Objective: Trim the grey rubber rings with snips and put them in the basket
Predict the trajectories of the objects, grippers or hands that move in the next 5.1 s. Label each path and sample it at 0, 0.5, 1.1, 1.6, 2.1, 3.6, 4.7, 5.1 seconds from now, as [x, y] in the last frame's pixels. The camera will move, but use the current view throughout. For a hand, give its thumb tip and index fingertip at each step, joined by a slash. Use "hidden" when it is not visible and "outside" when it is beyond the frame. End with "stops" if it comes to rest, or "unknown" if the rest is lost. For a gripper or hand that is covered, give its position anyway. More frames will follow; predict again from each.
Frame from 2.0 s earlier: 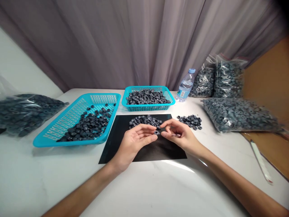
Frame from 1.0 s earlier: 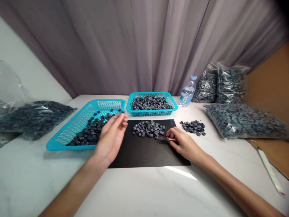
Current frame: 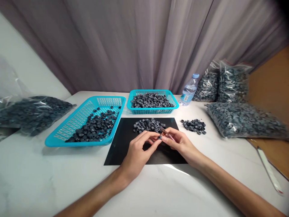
small pink-handled snips: [168, 134] [168, 133] [169, 134] [171, 132] [178, 124] [182, 130] [179, 133] [174, 132]
left hand: [160, 141]/[162, 139] [160, 142]/[161, 139] [163, 144]/[162, 145] [164, 144]/[162, 142] [164, 144]/[161, 141] [163, 138]/[163, 134] [163, 140]/[160, 135] [163, 139]/[157, 132]
right hand: [162, 138]/[164, 139] [163, 138]/[163, 139] [162, 139]/[164, 141] [166, 135]/[167, 138] [172, 125]/[171, 131] [172, 128]/[173, 141] [170, 134]/[170, 138] [173, 130]/[165, 137]

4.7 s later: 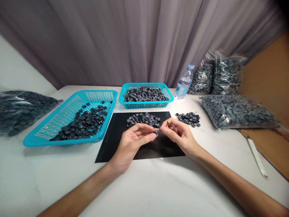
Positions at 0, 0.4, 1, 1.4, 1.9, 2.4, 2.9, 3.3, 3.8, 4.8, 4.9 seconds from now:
small pink-handled snips: [172, 127] [167, 126] [161, 125] [162, 124] [161, 125] [161, 125] [160, 126] [159, 127] [160, 128] stops
grey rubber ring: [156, 132] [153, 131] [151, 127] [151, 127] [151, 126] [149, 131] [148, 131] [149, 132] [130, 117] hidden hidden
left hand: [156, 135]/[152, 130] [156, 134]/[149, 127] [152, 130]/[152, 125] [152, 127]/[153, 123] [150, 126]/[150, 127] [148, 128]/[154, 130] [147, 128]/[154, 130] [148, 129]/[155, 131] [128, 117]/[133, 114] [128, 129]/[127, 128] [127, 128]/[127, 128]
right hand: [163, 128]/[163, 132] [166, 125]/[159, 132] [166, 125]/[158, 128] [165, 124]/[160, 129] [165, 124]/[158, 129] [164, 125]/[158, 130] [163, 126]/[158, 131] [162, 127]/[158, 132] [162, 127]/[159, 133] [160, 128]/[157, 133] [160, 129]/[156, 133]

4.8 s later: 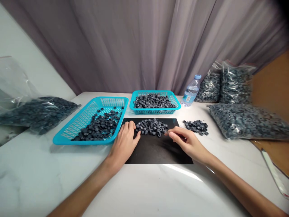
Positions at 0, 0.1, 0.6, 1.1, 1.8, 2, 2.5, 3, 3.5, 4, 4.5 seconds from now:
grey rubber ring: hidden hidden hidden hidden [161, 140] [162, 140] [167, 143] [164, 140] [157, 132] [159, 132] [161, 135]
left hand: [138, 132]/[138, 131] [138, 132]/[137, 131] [137, 133]/[137, 128] [137, 132]/[138, 135] [164, 143]/[162, 138] [165, 144]/[164, 138] [167, 146]/[171, 141] [162, 139]/[170, 139] [157, 132]/[160, 131] [157, 132]/[161, 127] [160, 135]/[163, 131]
right hand: [169, 134]/[165, 137] [169, 134]/[165, 138] [168, 135]/[165, 139] [168, 135]/[165, 139] [171, 131]/[168, 130] [172, 130]/[169, 126] [171, 132]/[168, 129] [169, 135]/[166, 131] [168, 136]/[166, 133] stops

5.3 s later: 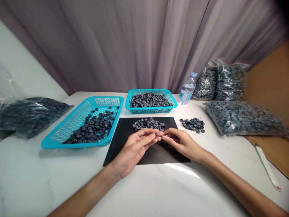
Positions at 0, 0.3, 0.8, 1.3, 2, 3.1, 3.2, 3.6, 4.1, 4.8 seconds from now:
grey rubber ring: [157, 134] [154, 132] [152, 132] [155, 134] [154, 132] [148, 133] [145, 130] hidden hidden hidden
left hand: [155, 134]/[159, 131] [153, 131]/[157, 128] [150, 131]/[154, 133] [153, 132]/[157, 132] [153, 131]/[159, 133] [148, 126]/[153, 142] [144, 123]/[150, 137] [106, 118]/[94, 107] [132, 129]/[137, 125] [133, 131]/[133, 132]
right hand: [164, 138]/[162, 139] [164, 138]/[162, 140] [163, 139]/[162, 140] [163, 139]/[163, 140] [164, 139]/[163, 140] [166, 134]/[166, 136] [166, 134]/[166, 136] [165, 135]/[165, 136] [165, 135]/[165, 137] [166, 134]/[167, 137]

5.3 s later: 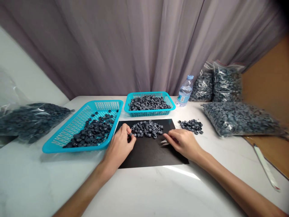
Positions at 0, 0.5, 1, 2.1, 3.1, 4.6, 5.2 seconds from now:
small pink-handled snips: [166, 142] [165, 142] [166, 143] [165, 143] [165, 144] [166, 143] [166, 132]
grey rubber ring: [130, 138] [134, 156] hidden [150, 146] stops
left hand: [132, 135]/[131, 133] [134, 129]/[131, 129] [150, 147]/[150, 152] [153, 151]/[152, 146] [147, 133]/[139, 151] [154, 139]/[152, 135] [156, 140]/[156, 136]

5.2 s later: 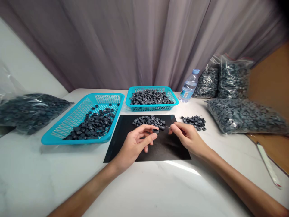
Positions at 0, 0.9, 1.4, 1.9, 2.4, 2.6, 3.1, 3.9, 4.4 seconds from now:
small pink-handled snips: [168, 127] [172, 129] [173, 128] [173, 130] [174, 131] [173, 132] [174, 134] [171, 133] [170, 133]
grey rubber ring: [155, 131] [159, 138] [159, 137] [160, 137] [159, 136] [159, 136] [160, 136] [106, 110] hidden
left hand: [158, 134]/[158, 131] [160, 141]/[163, 136] [161, 140]/[162, 135] [161, 137]/[164, 145] [158, 133]/[163, 143] [159, 134]/[164, 145] [160, 134]/[165, 144] [105, 115]/[112, 110] [151, 141]/[149, 136]
right hand: [171, 127]/[173, 137] [162, 137]/[167, 142] [166, 132]/[166, 135] [163, 137]/[163, 138] [163, 138]/[160, 136] [162, 138]/[161, 139] [163, 138]/[163, 141] [163, 134]/[162, 139] [163, 134]/[162, 138]

